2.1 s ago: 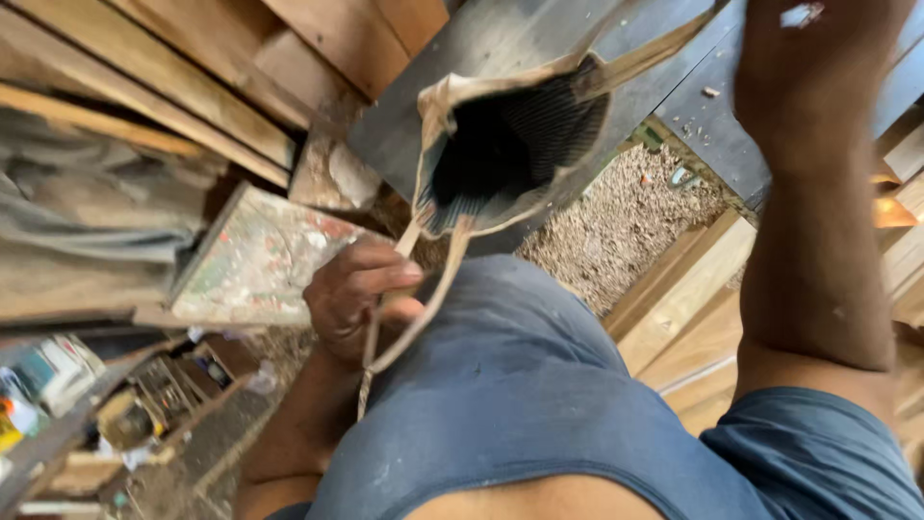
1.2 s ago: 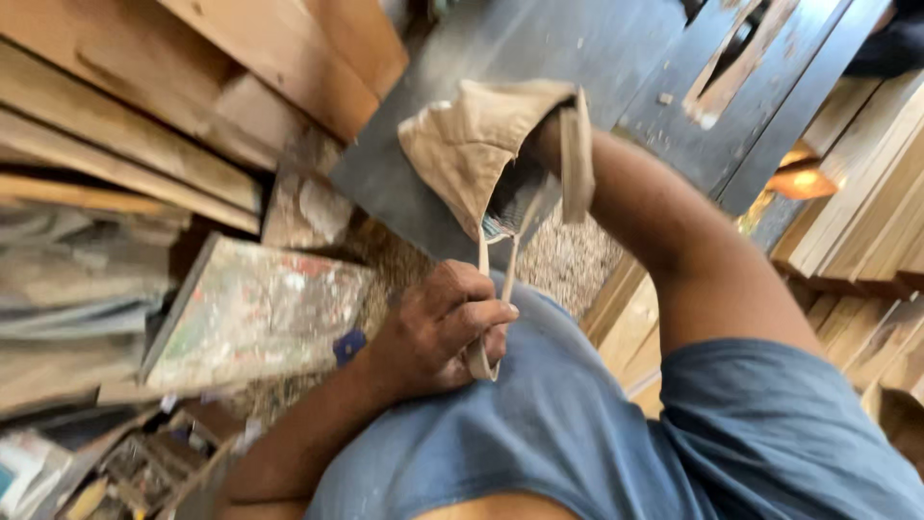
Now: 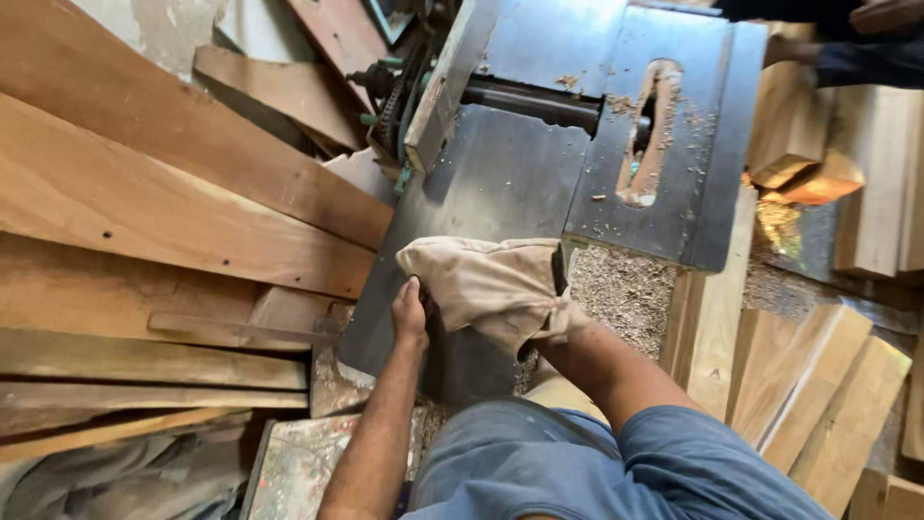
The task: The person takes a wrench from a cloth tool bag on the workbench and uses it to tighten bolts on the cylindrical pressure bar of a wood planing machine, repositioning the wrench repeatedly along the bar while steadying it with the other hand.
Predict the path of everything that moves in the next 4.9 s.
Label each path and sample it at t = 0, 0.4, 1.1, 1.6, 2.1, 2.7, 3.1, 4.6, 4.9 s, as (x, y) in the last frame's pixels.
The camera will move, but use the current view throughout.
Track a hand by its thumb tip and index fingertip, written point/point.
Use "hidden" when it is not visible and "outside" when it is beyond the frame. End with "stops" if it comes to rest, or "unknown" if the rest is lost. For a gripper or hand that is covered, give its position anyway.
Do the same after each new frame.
beige cloth tool bag: (488, 286) (516, 277) (509, 274) (417, 314) (396, 302) (382, 314) (382, 314) (374, 318) (374, 311)
bunch of metal wrenches: hidden hidden hidden (511, 239) (489, 221) (489, 221) (483, 235) (474, 246) (480, 266)
left hand: (413, 276)/(422, 270) (438, 283)/(440, 278) (408, 301)/(405, 302) (324, 353)/(321, 351) (490, 280)/(479, 269) (449, 302)/(405, 265) (444, 312)/(415, 274) (399, 283)/(387, 275) (404, 282)/(383, 270)
right hand: (453, 275)/(426, 255) (465, 247)/(433, 236) (446, 255)/(417, 245) (483, 286)/(462, 275) (497, 217)/(490, 211) (498, 288)/(495, 268) (499, 334)/(480, 296) (479, 322)/(464, 284) (484, 309)/(456, 291)

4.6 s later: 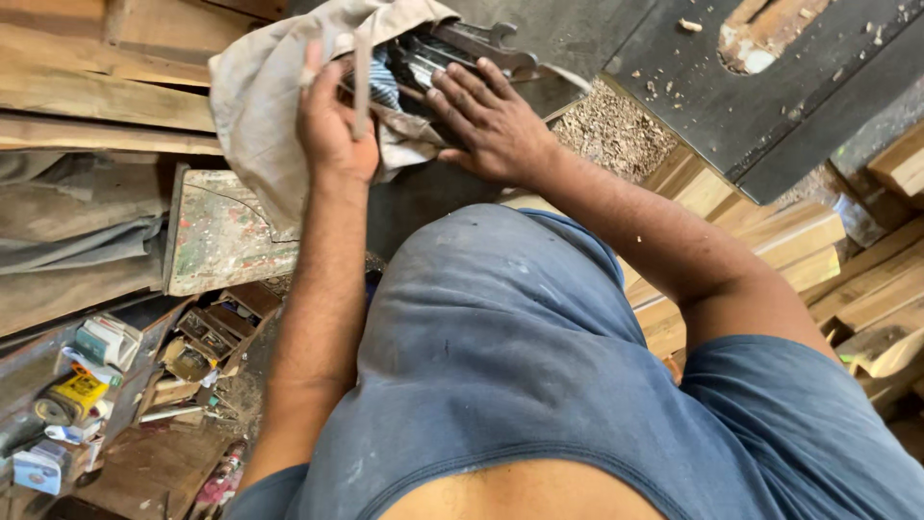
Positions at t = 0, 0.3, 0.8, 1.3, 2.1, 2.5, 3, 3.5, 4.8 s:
beige cloth tool bag: (289, 108) (280, 110) (281, 113) (289, 116) (323, 104) stops
silver open-ended wrench: hidden hidden hidden hidden (559, 177) (630, 236) (698, 143) (801, 158) outside
bunch of metal wrenches: (448, 65) (450, 101) (453, 110) (456, 108) (467, 111) stops
left hand: (332, 62)/(319, 30) (332, 74)/(307, 29) (330, 61)/(323, 20) (384, 110)/(355, 54) (465, 202)/(421, 124) (528, 169)/(541, 153) (670, 107)/(675, 92) (737, 129)/(716, 79) outside
right hand: (436, 153)/(432, 88) (448, 136)/(417, 98) (484, 60)/(488, 60) (488, 102)/(496, 88) (587, 218)/(579, 215) (622, 286)/(616, 258) (721, 188)/(707, 161) (801, 158)/(771, 145) outside

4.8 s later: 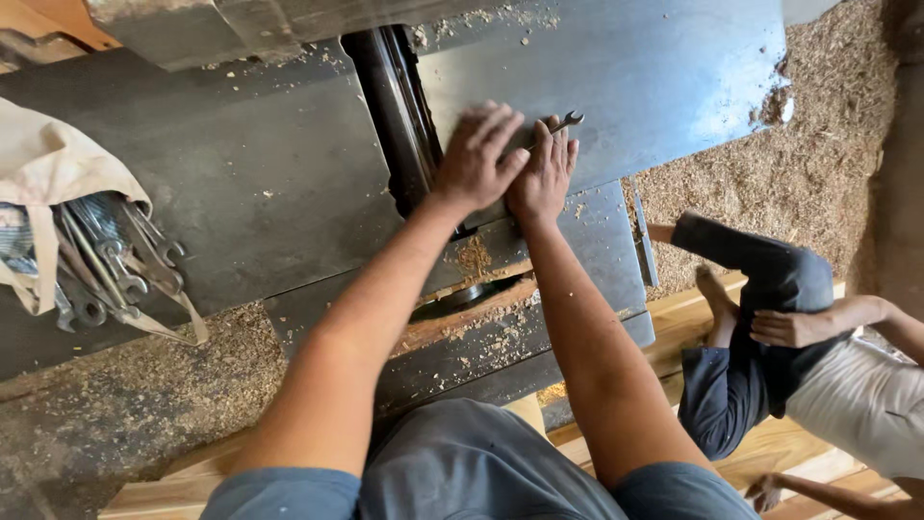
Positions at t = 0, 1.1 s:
silver open-ended wrench: (552, 130) (530, 152)
left hand: (525, 144)/(513, 106) (459, 162)/(428, 110)
right hand: (522, 138)/(543, 105) outside

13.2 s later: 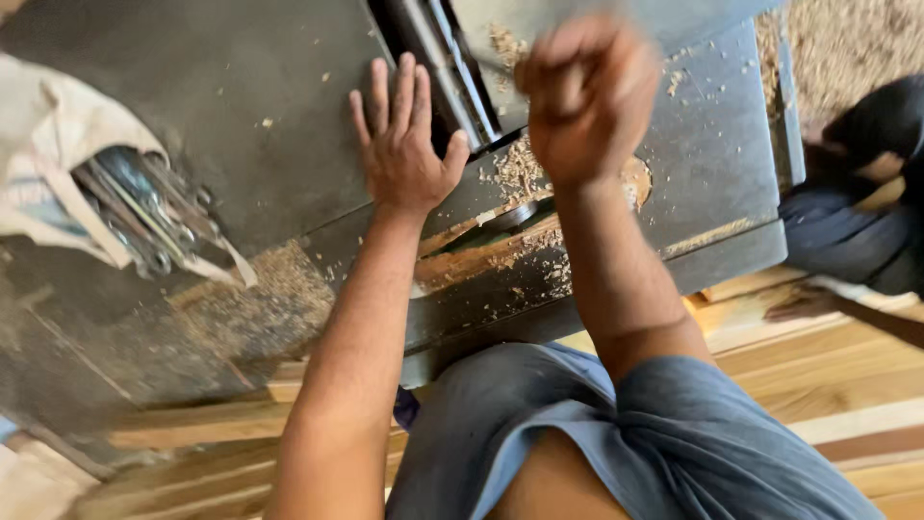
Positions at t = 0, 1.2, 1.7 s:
silver open-ended wrench: (498, 66) hidden outside
left hand: (464, 122)/(419, 62) (469, 125)/(421, 63) (493, 125)/(443, 55)
right hand: (625, 77)/(557, 68) outside/(579, 5) outside

